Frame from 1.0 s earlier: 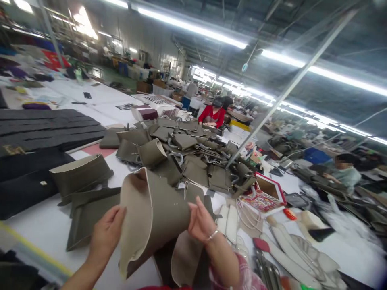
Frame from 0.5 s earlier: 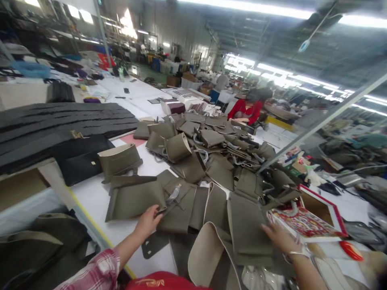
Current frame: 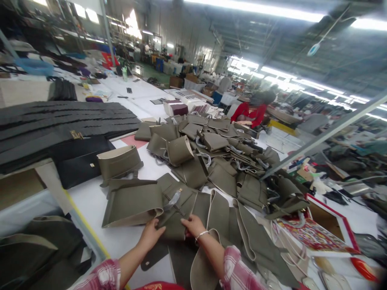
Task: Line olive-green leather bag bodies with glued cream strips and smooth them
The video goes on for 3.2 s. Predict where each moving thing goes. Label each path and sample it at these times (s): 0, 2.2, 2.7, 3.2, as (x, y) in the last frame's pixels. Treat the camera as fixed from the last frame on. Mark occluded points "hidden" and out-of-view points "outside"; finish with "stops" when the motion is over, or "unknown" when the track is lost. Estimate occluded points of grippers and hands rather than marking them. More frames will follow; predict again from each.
olive-green leather bag body with cream lining: (176, 217) hidden (189, 230) (261, 261)

